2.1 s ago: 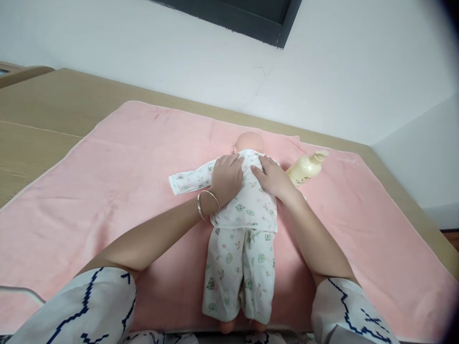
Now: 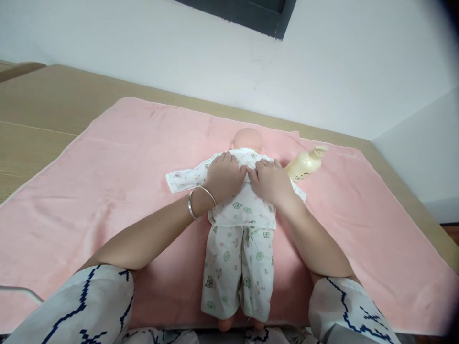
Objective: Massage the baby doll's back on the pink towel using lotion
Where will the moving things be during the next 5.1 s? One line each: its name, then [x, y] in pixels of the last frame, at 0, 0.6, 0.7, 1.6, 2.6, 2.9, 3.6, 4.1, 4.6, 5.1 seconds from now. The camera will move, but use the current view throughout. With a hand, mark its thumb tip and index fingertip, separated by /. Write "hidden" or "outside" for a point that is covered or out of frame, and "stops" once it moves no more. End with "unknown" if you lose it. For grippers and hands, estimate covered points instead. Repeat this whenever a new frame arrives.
left hand: [245, 166]/[237, 165] [244, 168]/[237, 166] [246, 172]/[238, 167] [245, 166]/[239, 161] [240, 164]/[239, 161] [245, 175]/[243, 162] [245, 172]/[242, 169] [246, 174]/[246, 167] [241, 165]/[238, 158] [241, 164]/[238, 159]
right hand: [251, 168]/[255, 172] [249, 164]/[252, 166] [249, 161]/[253, 161] [251, 163]/[256, 165] [249, 173]/[253, 161] [253, 163]/[256, 162] [252, 168]/[255, 169] [253, 163]/[255, 162] [245, 165]/[252, 153] [245, 164]/[252, 152]

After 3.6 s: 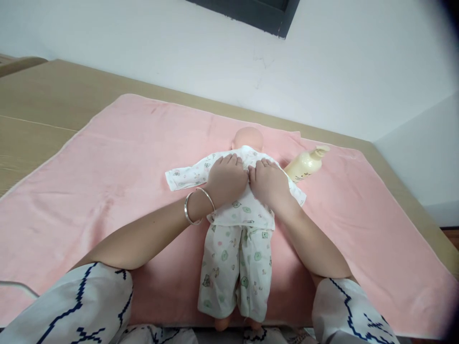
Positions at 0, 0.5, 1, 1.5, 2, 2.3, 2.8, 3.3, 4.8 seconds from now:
left hand: [245, 171]/[242, 168] [245, 173]/[246, 166] [241, 164]/[239, 157] [241, 163]/[238, 158] [242, 164]/[238, 159] [242, 167]/[239, 158] [241, 167]/[242, 166] [239, 162]/[239, 163] [244, 165]/[239, 154]
right hand: [252, 167]/[255, 169] [253, 162]/[255, 162] [245, 164]/[253, 153] [245, 163]/[252, 152] [243, 166]/[252, 154] [246, 164]/[252, 155] [248, 175]/[249, 162] [247, 174]/[250, 161] [252, 164]/[255, 155]

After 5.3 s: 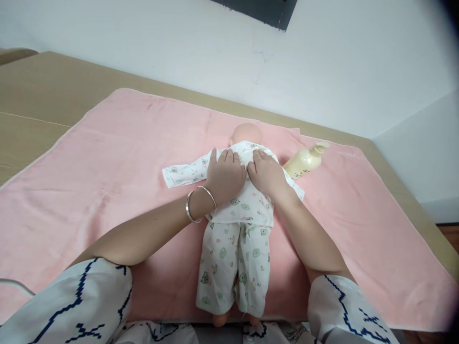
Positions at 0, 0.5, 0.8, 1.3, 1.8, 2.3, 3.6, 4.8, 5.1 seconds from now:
right hand: [252, 162]/[253, 153] [250, 170]/[247, 158] [255, 158]/[249, 157] [249, 164]/[248, 155] [247, 168]/[248, 155] [248, 171]/[249, 155] [248, 164]/[247, 149] stops

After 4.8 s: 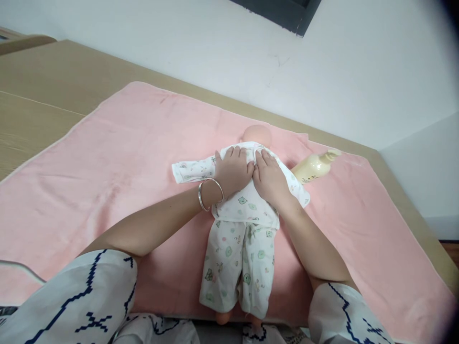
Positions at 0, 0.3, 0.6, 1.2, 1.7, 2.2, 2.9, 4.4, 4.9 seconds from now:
left hand: [249, 161]/[245, 151] [250, 162]/[245, 151] [251, 162]/[246, 151] [251, 161]/[245, 151] [251, 162]/[245, 146] [247, 158]/[247, 146] [248, 158]/[251, 152] [316, 152]/[324, 142] [309, 136]/[315, 139]
right hand: [256, 166]/[256, 152] [257, 166]/[256, 152] [258, 166]/[255, 151] [257, 166]/[258, 151] [258, 167]/[256, 152] [267, 159]/[263, 142] [260, 164]/[251, 150] [364, 162]/[353, 146] [332, 158]/[316, 159]

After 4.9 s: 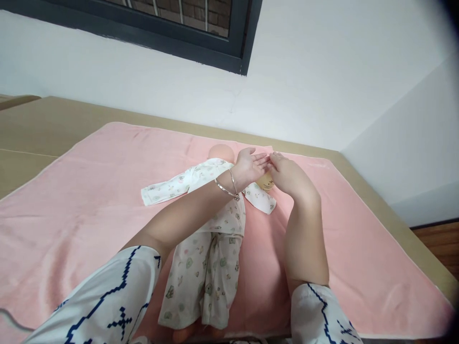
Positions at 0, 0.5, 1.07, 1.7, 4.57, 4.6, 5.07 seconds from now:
left hand: [257, 150]/[265, 151] [225, 166]/[224, 163] [182, 157]/[193, 152] [177, 152]/[194, 138] [197, 168]/[217, 153] [192, 162]/[212, 150] [207, 194]/[219, 155]
right hand: [273, 165]/[264, 167] [274, 157]/[273, 168] [274, 154]/[272, 152] [187, 176]/[182, 157] [194, 179]/[197, 146] [187, 183]/[190, 149] [215, 171]/[201, 145]

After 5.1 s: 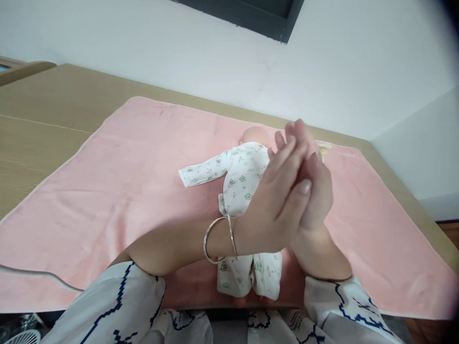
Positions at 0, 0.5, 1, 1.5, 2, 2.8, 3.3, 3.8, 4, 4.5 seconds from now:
baby doll in white patterned pajamas: [242, 201] [242, 201] [250, 207] stops
left hand: [312, 180]/[326, 136] [285, 153]/[284, 113] [245, 146]/[249, 141] [243, 155]/[249, 152] stops
right hand: [309, 154]/[291, 123] [260, 186]/[271, 131] [256, 157]/[248, 148] [252, 167]/[255, 154] [253, 168]/[254, 154] [250, 168]/[249, 154] [248, 175]/[245, 161] [251, 173]/[246, 161] [253, 162]/[250, 150] [252, 168]/[250, 156]

